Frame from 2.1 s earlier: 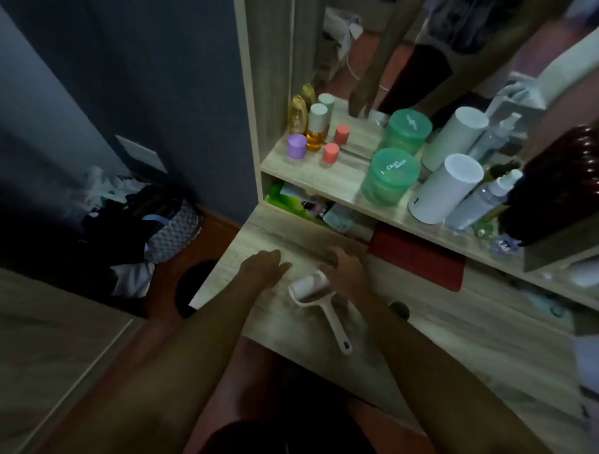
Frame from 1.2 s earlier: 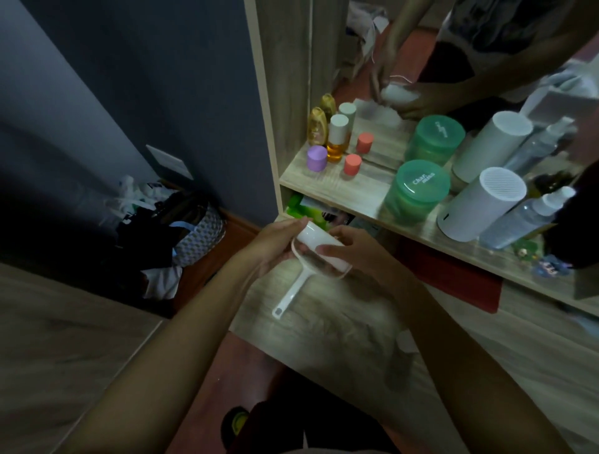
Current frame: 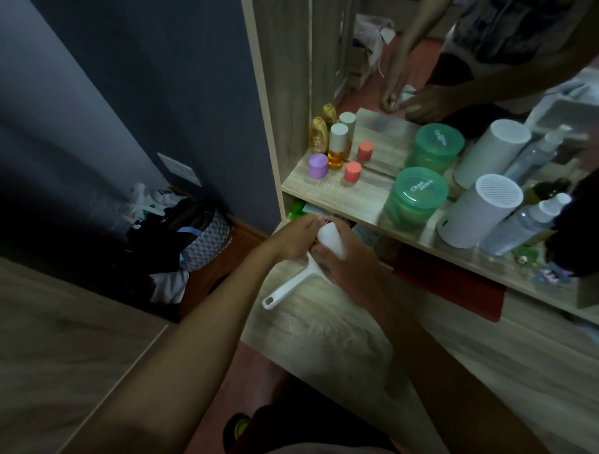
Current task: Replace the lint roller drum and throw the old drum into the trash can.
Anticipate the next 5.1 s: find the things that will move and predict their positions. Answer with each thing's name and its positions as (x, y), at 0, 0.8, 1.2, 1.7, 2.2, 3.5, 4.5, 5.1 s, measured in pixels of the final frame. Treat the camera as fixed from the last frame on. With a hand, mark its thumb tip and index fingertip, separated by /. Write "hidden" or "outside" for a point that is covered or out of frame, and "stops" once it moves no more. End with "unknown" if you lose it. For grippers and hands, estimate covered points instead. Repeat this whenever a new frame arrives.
white lint roller handle: (308, 271) (295, 298) (339, 302) (337, 292) stops
old white lint drum: (330, 240) (367, 230) (366, 248) (333, 239) (328, 239) (294, 267) (224, 265) (149, 267)
round white end cap: hidden hidden hidden hidden (275, 285) hidden (271, 297) (271, 297)
left hand: (321, 218)/(323, 232) (286, 268)/(285, 265) (307, 272)/(301, 276) (303, 240)/(333, 244) (279, 278)/(280, 271) (294, 263)/(287, 254) (212, 271)/(213, 264) (147, 276)/(149, 272)
right hand: (315, 244)/(330, 220) (366, 208)/(364, 205) (363, 225)/(361, 226) (336, 225)/(354, 213) (331, 227)/(347, 221) (302, 255)/(302, 258) (309, 250)/(294, 254) (218, 252)/(216, 251)

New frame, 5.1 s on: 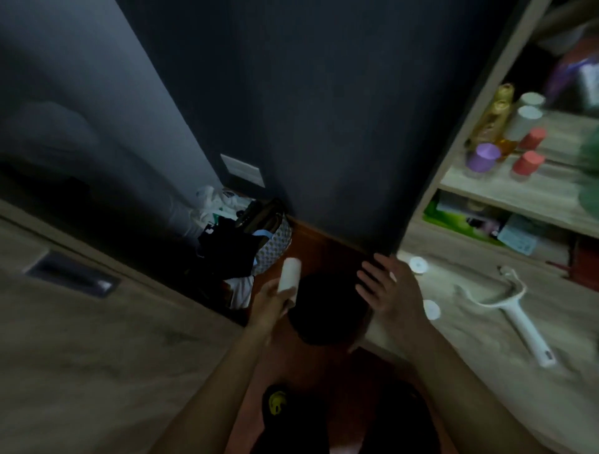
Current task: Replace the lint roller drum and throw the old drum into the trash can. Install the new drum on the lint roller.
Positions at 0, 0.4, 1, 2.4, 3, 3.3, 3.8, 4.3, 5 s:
old white lint drum: (289, 278) (298, 296) (306, 310) hidden (328, 368) hidden hidden hidden hidden
new white lint drum: outside outside outside outside outside outside outside outside (529, 285)
round white end cap: (431, 309) (431, 309) (431, 309) (431, 309) (431, 309) (431, 309) (431, 309) (432, 309) (459, 267)

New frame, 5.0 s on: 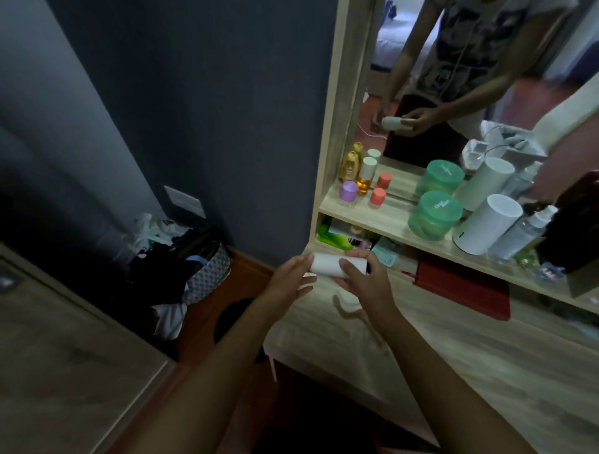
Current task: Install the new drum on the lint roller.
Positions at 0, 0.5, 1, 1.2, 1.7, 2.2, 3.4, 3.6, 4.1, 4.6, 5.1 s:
white lint roller handle: (354, 310) (354, 310) (354, 310) (354, 310) (354, 310) (354, 310) (354, 310) (370, 309) (355, 253) (343, 257) (343, 253)
new white lint drum: (337, 266) (306, 229) (280, 255) (281, 259) (306, 242) (312, 237) (312, 235) (313, 240) (307, 240) (330, 226) (330, 222)
round white end cap: (310, 262) (283, 227) (253, 256) (253, 260) (271, 251) (277, 248) (300, 264) (303, 268) (300, 267) (320, 256) (320, 253)
round white end cap: (308, 274) (308, 274) (305, 273) (308, 275) (320, 242) (325, 233) (307, 214) (309, 220) (299, 220) (320, 205) (320, 198)
left hand: (311, 256)/(317, 260) (291, 222)/(294, 224) (258, 247)/(262, 253) (257, 252)/(262, 259) (276, 242)/(282, 245) (285, 236)/(292, 242) (304, 215)/(308, 229) (303, 221)/(309, 231) (293, 221)/(298, 232) (319, 207)/(322, 218) (317, 206)/(323, 220)
right hand: (341, 262)/(346, 257) (300, 233)/(308, 217) (302, 287)/(294, 284) (306, 274)/(301, 267) (321, 241)/(320, 227) (329, 234)/(327, 218) (374, 268)/(387, 271) (364, 294)/(376, 299) (359, 241)/(358, 218) (355, 222)/(355, 196) (352, 214)/(358, 183)

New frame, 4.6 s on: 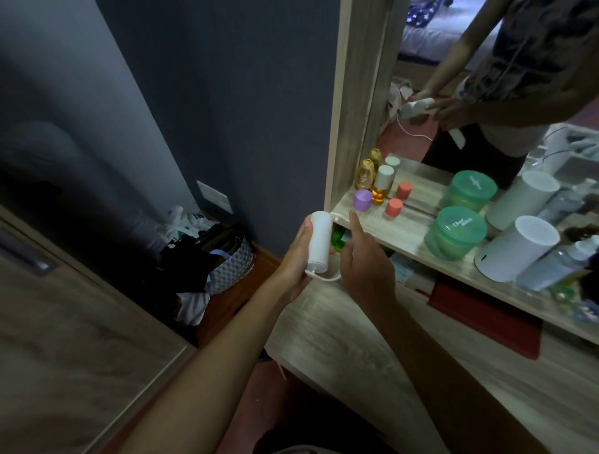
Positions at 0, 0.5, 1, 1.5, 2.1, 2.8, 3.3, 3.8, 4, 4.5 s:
white lint roller handle: (335, 274) (336, 270) (333, 275) (344, 277) (341, 280) (338, 279) (340, 278) (338, 277) (341, 277) (345, 286)
new white lint drum: (319, 242) (321, 237) (321, 240) (326, 251) (329, 249) (332, 246) (321, 243) (315, 246) (318, 251) (328, 257)
round white end cap: (315, 269) (316, 265) (317, 269) (319, 281) (317, 280) (314, 276) (311, 274) (306, 278) (305, 284) hidden
round white end cap: (321, 215) (323, 208) (323, 213) (331, 221) (335, 219) (332, 214) (329, 211) (323, 213) (329, 218) hidden
left hand: (314, 219)/(324, 229) (314, 218)/(325, 230) (312, 220)/(329, 237) (326, 230)/(338, 229) (336, 228)/(341, 219) (329, 214)/(342, 215) (319, 214)/(329, 214) (312, 221)/(325, 218) (317, 224)/(331, 220) (330, 228)/(339, 215)
right hand: (348, 239)/(355, 209) (349, 229)/(358, 196) (347, 232)/(356, 203) (345, 218)/(335, 224) (347, 217)/(341, 226) (352, 214)/(349, 223) (350, 218)/(344, 218) (342, 215)/(331, 219) (341, 211)/(330, 232) (342, 217)/(328, 230)

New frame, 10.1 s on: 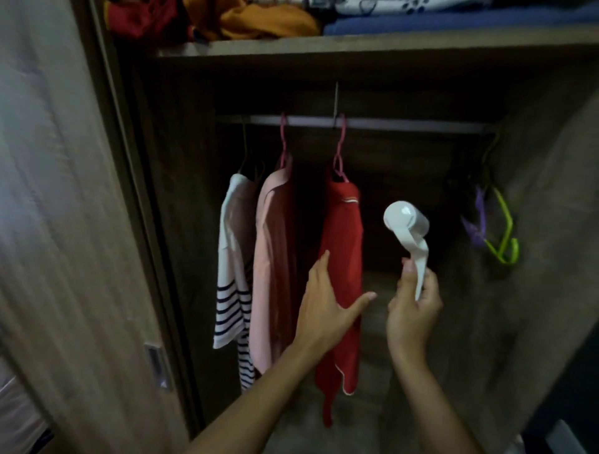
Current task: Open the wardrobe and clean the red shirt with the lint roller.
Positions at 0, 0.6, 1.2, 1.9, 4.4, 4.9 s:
white lint roller handle: (419, 256) (315, 269) (307, 272) (285, 334) (348, 230) (324, 289)
new white lint drum: (410, 219) (303, 243) (300, 241) (274, 308) (349, 210) (316, 273)
round white end cap: (399, 216) (282, 244) (275, 244) (252, 317) hidden hidden
red polo shirt on a hanger: (343, 267) (295, 293) (281, 289) (280, 269) hidden hidden
left hand: (372, 292)/(332, 255) (240, 283)/(249, 276) (210, 281)/(213, 284) (207, 315)/(231, 257) unknown
right hand: (414, 262)/(402, 261) (310, 279)/(307, 281) (303, 286)/(308, 274) (281, 349)/(286, 334) (341, 239)/(350, 234) (322, 302)/(326, 293)

